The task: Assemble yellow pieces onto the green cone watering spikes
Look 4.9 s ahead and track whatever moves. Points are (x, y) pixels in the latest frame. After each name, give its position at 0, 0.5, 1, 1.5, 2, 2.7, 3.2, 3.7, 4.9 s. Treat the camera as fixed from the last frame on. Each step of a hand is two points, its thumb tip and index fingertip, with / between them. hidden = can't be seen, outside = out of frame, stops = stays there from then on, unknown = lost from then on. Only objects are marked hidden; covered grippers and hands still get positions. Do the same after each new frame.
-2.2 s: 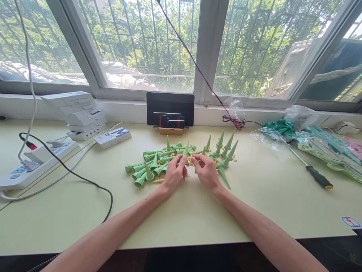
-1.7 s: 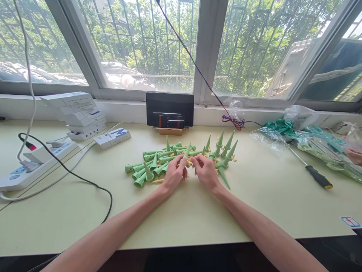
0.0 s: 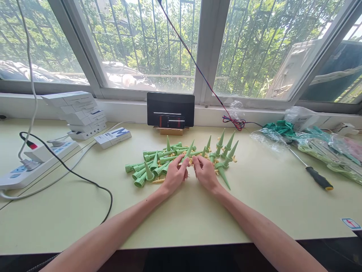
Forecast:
right hand: (193, 156)/(193, 167) (189, 162)/(190, 159) (189, 161)/(190, 162) (190, 161)/(190, 162) (191, 160)/(192, 165) (193, 158)/(195, 169) (194, 157)/(195, 170) (194, 157)/(196, 171) (190, 160)/(190, 164)

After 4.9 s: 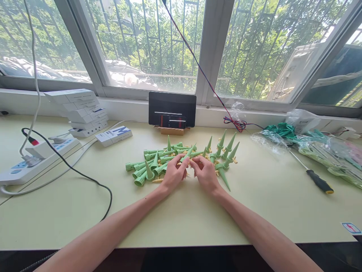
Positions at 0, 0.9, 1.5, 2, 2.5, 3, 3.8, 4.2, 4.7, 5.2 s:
left hand: (191, 158)/(190, 160) (192, 161)/(192, 156) (193, 161)/(193, 155) (191, 159)/(192, 157) (188, 157)/(189, 160) (187, 155)/(189, 163) (189, 158)/(193, 159) (192, 160)/(194, 157) (193, 162)/(193, 155) (194, 164)/(196, 155)
right hand: (190, 160)/(191, 164) (194, 160)/(197, 171) (195, 159)/(196, 169) (191, 160)/(191, 165) (189, 163)/(191, 162) (191, 161)/(192, 163) (192, 159)/(193, 165) (195, 158)/(198, 168) (198, 155)/(200, 168) (199, 156)/(200, 169)

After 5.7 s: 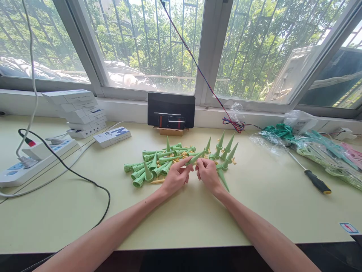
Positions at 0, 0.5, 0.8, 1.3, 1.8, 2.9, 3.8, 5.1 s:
green cone watering spike: (194, 159) (191, 155) (187, 154) (188, 154) (189, 154) (189, 156) (189, 155) (194, 156)
left hand: (193, 165)/(195, 157) (191, 161)/(191, 158) (188, 157)/(189, 160) (190, 159)/(190, 161) (192, 161)/(191, 158) (195, 165)/(193, 162) (190, 160)/(190, 161) (193, 165)/(193, 159)
right hand: (197, 158)/(199, 171) (194, 157)/(195, 168) (192, 159)/(191, 162) (193, 159)/(194, 168) (194, 158)/(196, 169) (194, 156)/(198, 168) (193, 157)/(195, 170) (196, 157)/(201, 173)

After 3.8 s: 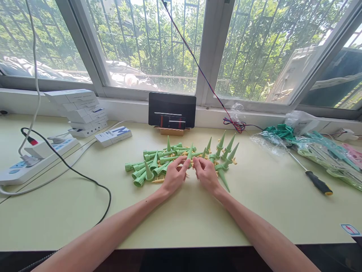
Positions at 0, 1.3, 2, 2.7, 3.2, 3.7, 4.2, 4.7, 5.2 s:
right hand: (193, 157)/(195, 170) (197, 157)/(202, 173) (197, 156)/(199, 172) (191, 160)/(189, 163) (191, 161)/(192, 168) (191, 161)/(194, 171) (192, 159)/(195, 169) stops

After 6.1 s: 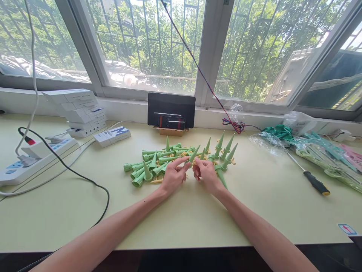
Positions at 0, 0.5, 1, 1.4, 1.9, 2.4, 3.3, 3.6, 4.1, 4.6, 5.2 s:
left hand: (192, 163)/(192, 159) (192, 163)/(192, 159) (191, 162)/(190, 159) (190, 161)/(190, 163) (190, 161)/(190, 162) (191, 163)/(190, 160) (191, 162)/(191, 161) (190, 161)/(193, 163) (191, 162)/(189, 172) stops
right hand: (195, 157)/(196, 171) (192, 158)/(196, 170) (193, 160)/(195, 168) (192, 161)/(193, 170) (193, 162)/(196, 171) (192, 161)/(194, 170) (193, 162)/(198, 173) (191, 163)/(197, 172) stops

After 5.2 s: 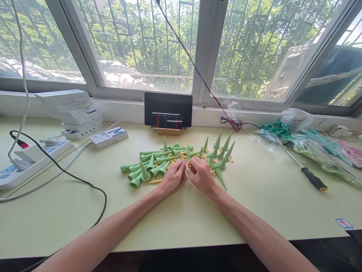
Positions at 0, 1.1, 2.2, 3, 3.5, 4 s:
green cone watering spike: (188, 155) (188, 155) (188, 155) (186, 157) (186, 162) (188, 170)
left hand: (187, 162)/(186, 172) (188, 162)/(186, 172) (188, 163)/(186, 172) (188, 159)/(189, 162) (189, 161)/(186, 160) (186, 166)/(187, 165)

